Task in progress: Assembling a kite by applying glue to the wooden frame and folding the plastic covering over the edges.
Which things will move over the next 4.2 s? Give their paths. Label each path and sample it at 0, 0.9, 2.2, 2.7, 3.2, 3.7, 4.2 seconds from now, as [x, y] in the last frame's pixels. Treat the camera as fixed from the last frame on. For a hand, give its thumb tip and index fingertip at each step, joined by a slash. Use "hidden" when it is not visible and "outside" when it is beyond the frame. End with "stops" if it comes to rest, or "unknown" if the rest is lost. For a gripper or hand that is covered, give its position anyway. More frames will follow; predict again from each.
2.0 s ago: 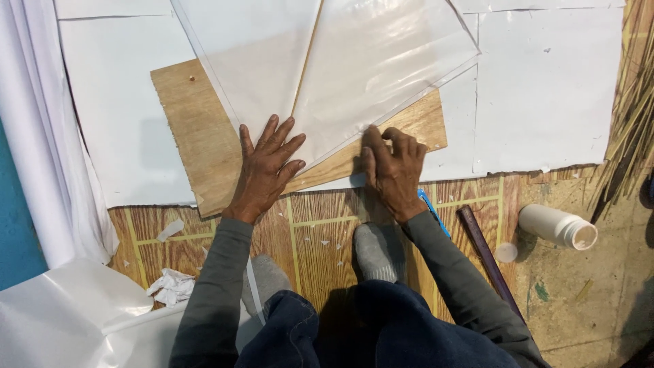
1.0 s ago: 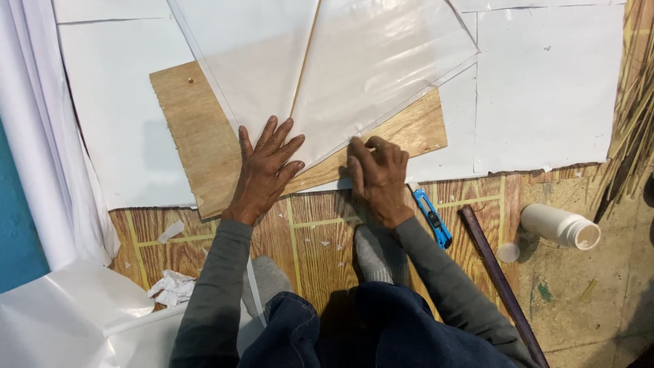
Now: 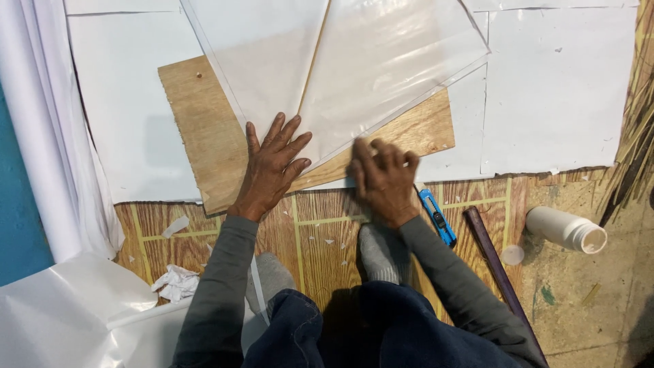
right hand: [353, 161]/[355, 138] [319, 186]/[316, 164] [425, 182]/[432, 160] [552, 234]/[581, 238] [546, 233]/[612, 221] [441, 198]/[451, 176] [344, 172]/[336, 154]

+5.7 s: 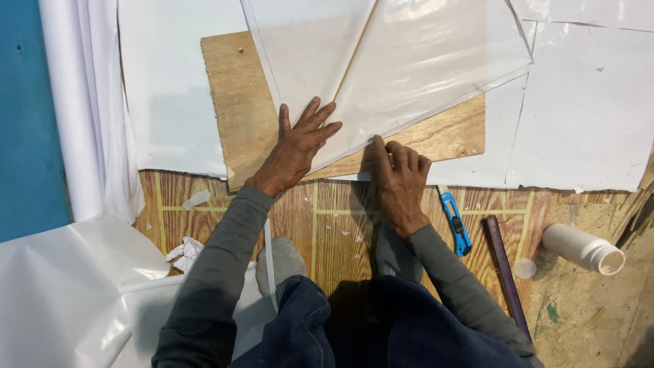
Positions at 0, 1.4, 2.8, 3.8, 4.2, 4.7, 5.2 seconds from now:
right hand: [380, 164]/[377, 138] [571, 227]/[615, 236] [370, 171]/[366, 144] [326, 194]/[311, 172] [311, 206]/[297, 188] [384, 159]/[385, 136] [345, 183]/[342, 159]

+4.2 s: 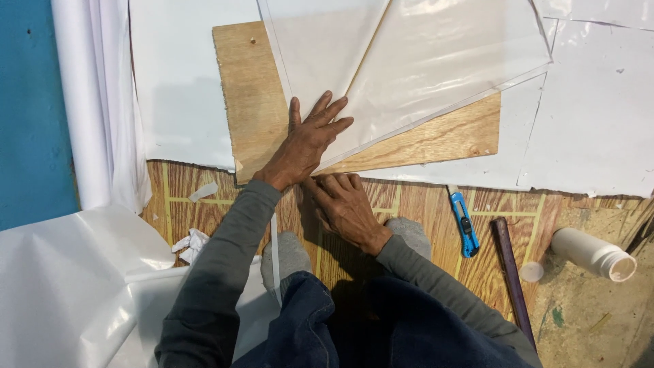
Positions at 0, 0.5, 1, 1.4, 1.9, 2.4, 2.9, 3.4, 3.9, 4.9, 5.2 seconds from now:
translucent plastic kite with wooden frame: [385, 44] [385, 44] [385, 44] [385, 44] [385, 44] [385, 44] [385, 44] [385, 44] [385, 44] [374, 28] [360, 33]
left hand: [336, 135]/[354, 121] [335, 137]/[355, 122] [336, 137]/[356, 120] [335, 136]/[355, 121] [335, 136]/[355, 122] [336, 138]/[356, 121] [335, 138]/[356, 122] [336, 137]/[356, 121] [335, 137]/[355, 121] [298, 144]/[303, 123] [333, 154]/[325, 123]
right hand: [318, 202]/[306, 184] [395, 157]/[396, 133] [354, 180]/[352, 155] [332, 187]/[331, 163] [310, 199]/[310, 181] [386, 159]/[385, 136] [424, 139]/[427, 115] [329, 190]/[326, 164] [377, 160]/[378, 137] [521, 131]/[535, 108] [501, 128]/[524, 105]

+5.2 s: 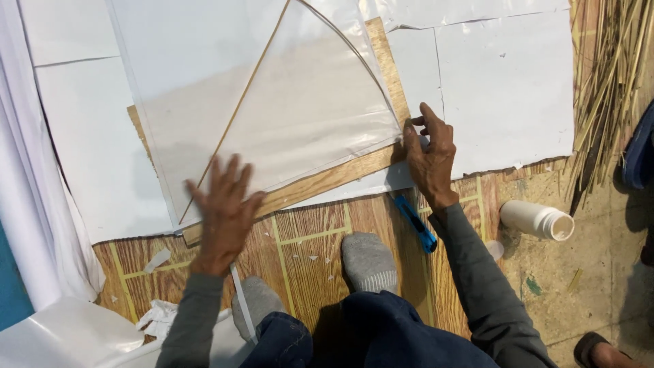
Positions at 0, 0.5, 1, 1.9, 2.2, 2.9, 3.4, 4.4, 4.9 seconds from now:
left hand: [265, 191]/[252, 165] [315, 175]/[314, 164] [314, 171]/[312, 170] [355, 163]/[343, 156] [356, 151]/[344, 152] [353, 147]/[344, 150] [353, 147]/[343, 150] [315, 160]/[311, 153] [316, 160]/[312, 153]
right hand: [410, 130]/[423, 106] [361, 165]/[378, 123] [363, 162]/[364, 126] [391, 138]/[411, 106] [390, 136]/[407, 104] [394, 126]/[408, 106] [389, 125]/[419, 101] [411, 121]/[421, 105] [379, 132]/[424, 104]

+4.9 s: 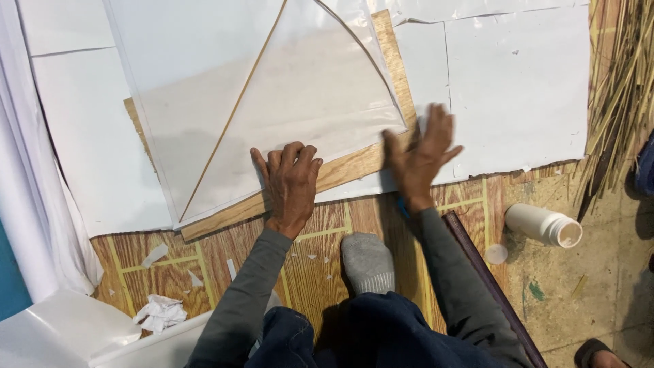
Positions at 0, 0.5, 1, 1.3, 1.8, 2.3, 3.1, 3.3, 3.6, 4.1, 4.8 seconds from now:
translucent plastic kite with wooden frame: [264, 75] [264, 75] [266, 75] [257, 68] [283, 69] [281, 78] stops
left hand: [318, 159]/[314, 152] [231, 151]/[228, 142] [218, 149]/[219, 140] [213, 147]/[215, 139] [287, 146]/[263, 125] [293, 165]/[280, 143] [286, 163]/[281, 143] [286, 163]/[282, 142] [285, 165]/[281, 142] [255, 202]/[236, 182] [230, 200]/[230, 184]
right hand: [384, 132]/[433, 103] [414, 139]/[433, 115] [375, 173]/[382, 148] [381, 164]/[391, 139] [347, 192]/[334, 165] [325, 190]/[311, 165] [355, 162]/[362, 122] [297, 205]/[301, 156] [325, 181]/[342, 129] [289, 220]/[278, 188] [271, 220]/[255, 191]

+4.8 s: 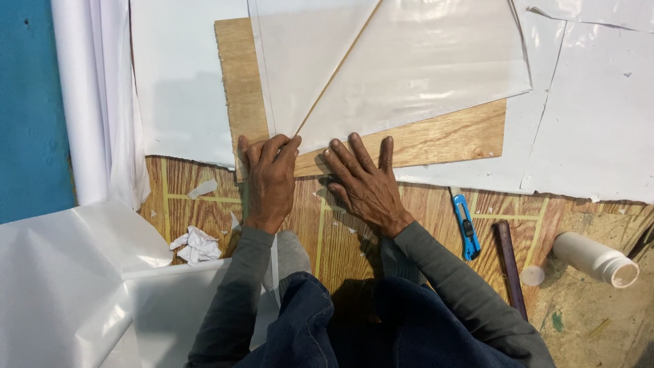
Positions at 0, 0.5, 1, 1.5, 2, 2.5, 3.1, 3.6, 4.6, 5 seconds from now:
translucent plastic kite with wooden frame: [365, 43] [365, 43] [365, 43] [365, 43] [365, 43] [365, 43] [365, 43] [360, 39] [337, 41] [339, 41]
left hand: [296, 154]/[299, 138] [283, 158]/[291, 136] [312, 185]/[290, 154] [315, 187]/[291, 154] [313, 185]/[286, 152] [313, 185]/[285, 154] [303, 188]/[274, 156] [301, 179]/[275, 148] [256, 157]/[213, 147] [255, 156]/[212, 147]
right hand: [328, 184]/[322, 152] [315, 190]/[308, 157] [313, 189]/[311, 154] [402, 156]/[410, 115] [288, 200]/[284, 153] [425, 148]/[450, 98] [463, 109]/[508, 90] [524, 96]/[557, 76] [271, 145]/[294, 102] [345, 120]/[401, 76]

